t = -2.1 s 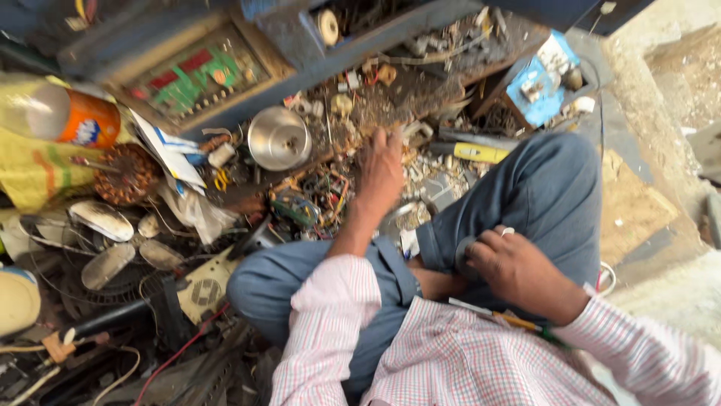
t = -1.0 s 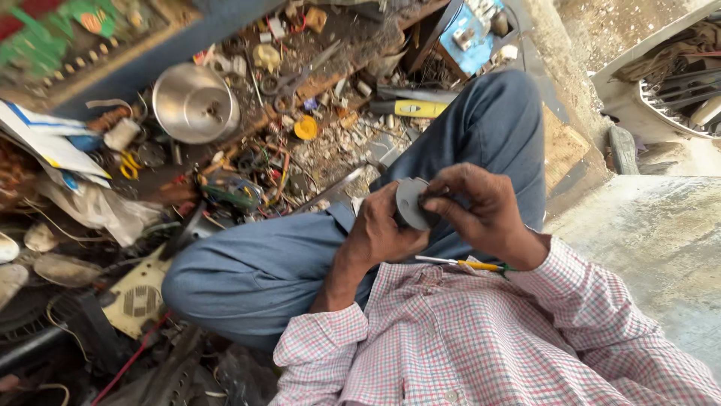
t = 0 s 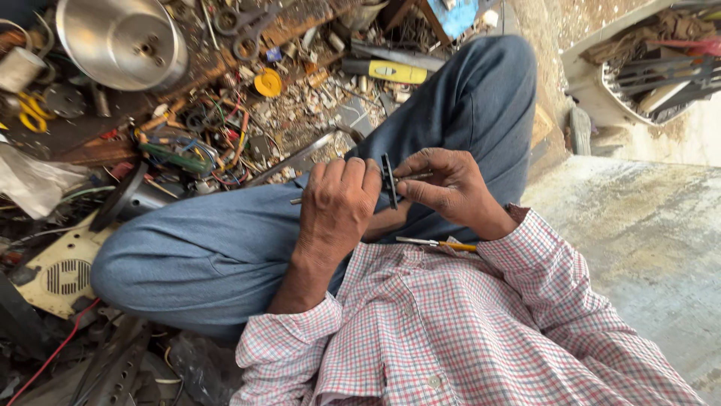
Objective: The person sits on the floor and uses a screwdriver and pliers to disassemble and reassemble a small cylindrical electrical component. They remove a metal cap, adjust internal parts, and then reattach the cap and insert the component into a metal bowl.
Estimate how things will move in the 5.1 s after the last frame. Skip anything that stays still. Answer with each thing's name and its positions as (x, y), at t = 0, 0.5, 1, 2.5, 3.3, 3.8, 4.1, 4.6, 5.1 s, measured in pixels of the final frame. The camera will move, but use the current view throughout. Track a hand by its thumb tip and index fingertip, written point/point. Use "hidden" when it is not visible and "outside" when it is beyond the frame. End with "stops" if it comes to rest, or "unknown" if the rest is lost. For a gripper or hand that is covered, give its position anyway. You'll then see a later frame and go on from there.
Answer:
motor armature with black fan disc: (383, 184) (389, 175) (384, 160) (362, 151) (381, 169) (375, 161) stops
left hand: (371, 178)/(370, 163) (375, 177)/(373, 171) (367, 158)/(364, 159) (346, 157)/(346, 152) (360, 160)/(362, 162) (355, 155)/(359, 153) (368, 162)/(361, 148) (362, 158)/(360, 148) (358, 157)/(358, 147)
right hand: (404, 189)/(399, 178) (404, 164)/(408, 172) (392, 144)/(394, 163) (370, 146)/(368, 148) (388, 176)/(388, 170) (388, 169)/(381, 155) (388, 170)/(381, 158) (385, 167)/(379, 153) (387, 163)/(383, 151)

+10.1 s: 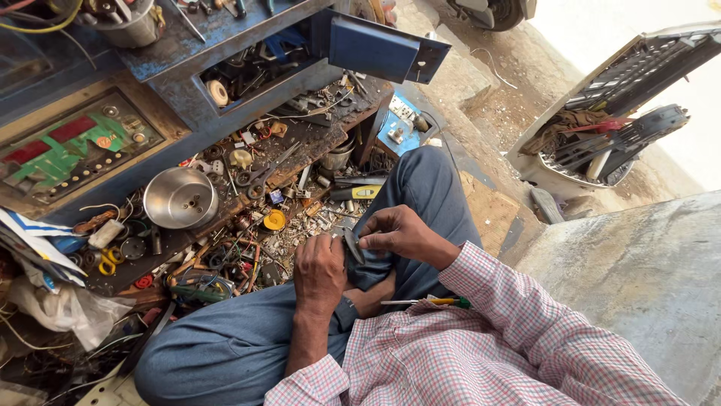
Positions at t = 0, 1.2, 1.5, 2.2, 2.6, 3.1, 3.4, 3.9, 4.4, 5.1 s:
motor armature with black fan disc: (348, 247) (348, 254) (349, 251) (354, 250) (353, 250) (357, 250) (360, 252) (353, 252) (363, 262) (351, 253)
left hand: (337, 245)/(335, 243) (338, 253)/(335, 252) (338, 251)/(335, 249) (343, 250)/(341, 246) (344, 248)/(341, 243) (347, 247)/(345, 243) (348, 251)/(348, 251) (353, 254)/(344, 247) (362, 264)/(354, 254) (344, 253)/(340, 250)
right hand: (363, 242)/(361, 239) (360, 249)/(365, 240) (374, 244)/(371, 231) (374, 250)/(367, 237) (373, 247)/(367, 239) (361, 221)/(367, 237) (354, 223)/(369, 244) (369, 252)/(373, 245) (360, 253)/(378, 252) (373, 247)/(366, 240)

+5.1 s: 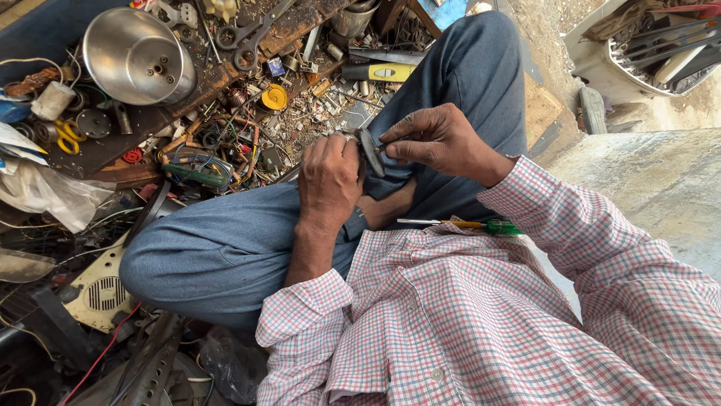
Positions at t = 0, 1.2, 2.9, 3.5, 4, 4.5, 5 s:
motor armature with black fan disc: (365, 156) (365, 154) (369, 149) (357, 147) (327, 145) (350, 153) (326, 156)
left hand: (356, 154)/(351, 150) (356, 156)/(349, 149) (369, 155)/(355, 152) (363, 154)/(349, 145) (357, 153)/(346, 138) (370, 161)/(345, 144) (280, 147)/(331, 130)

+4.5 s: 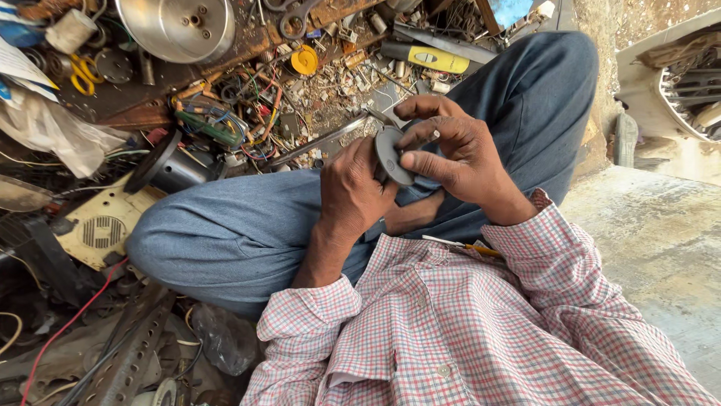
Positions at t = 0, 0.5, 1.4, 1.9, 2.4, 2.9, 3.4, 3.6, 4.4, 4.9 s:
motor armature with black fan disc: (389, 158) (364, 158) (382, 138) (397, 135) (401, 123) (330, 125) (344, 127) (358, 134) (344, 113) (362, 110)
left hand: (405, 168)/(384, 146) (319, 142)/(375, 130) (379, 162)/(364, 105) (411, 161)/(366, 105) (386, 141)/(361, 107) (326, 118)/(331, 108) (317, 119)/(354, 113) (335, 122)/(369, 123) (324, 118)/(310, 105) (348, 118)/(348, 90)
right hand: (406, 164)/(403, 148) (420, 168)/(384, 142) (416, 160)/(384, 145) (408, 139)/(380, 119) (421, 129)/(391, 103) (406, 181)/(391, 123) (403, 137)/(391, 104) (411, 105)/(389, 65) (413, 100)/(394, 75) (408, 124)/(363, 121)

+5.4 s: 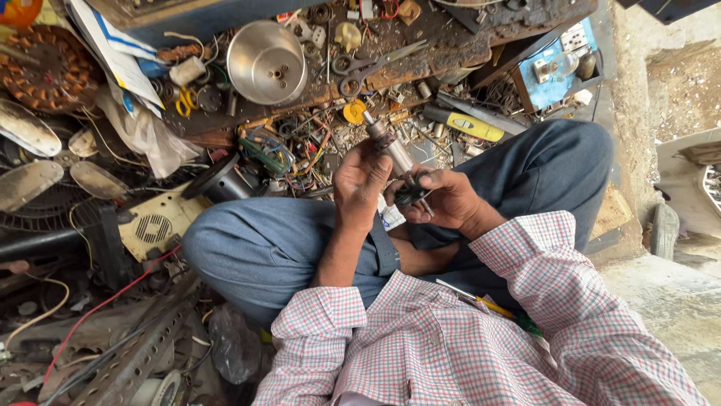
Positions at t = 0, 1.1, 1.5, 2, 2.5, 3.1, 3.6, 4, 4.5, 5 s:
motor armature with black fan disc: (395, 157) (448, 6) (430, 16) stops
steel mixer jar bowl: (266, 63) (266, 63) (266, 63) (266, 63) (266, 63) (376, 103) (406, 121) (391, 109) (273, 63) (272, 67)
left hand: (387, 165)/(381, 141) (416, 170)/(404, 143) (415, 168)/(404, 145) (358, 146)/(387, 135) (304, 138)/(256, 87) (352, 147)/(348, 126) (376, 156)/(366, 142) (392, 161)/(366, 128) (307, 97)/(278, 97) (313, 107)/(256, 64)
right hand: (427, 180)/(397, 184) (435, 26)/(467, 9) (422, 58)/(469, 12) (398, 182)/(399, 147) (402, 183)/(398, 153) (413, 89)/(385, 95) (427, 98)/(415, 94) (429, 94)/(406, 98) (407, 118)/(401, 116) (401, 121)/(398, 114)

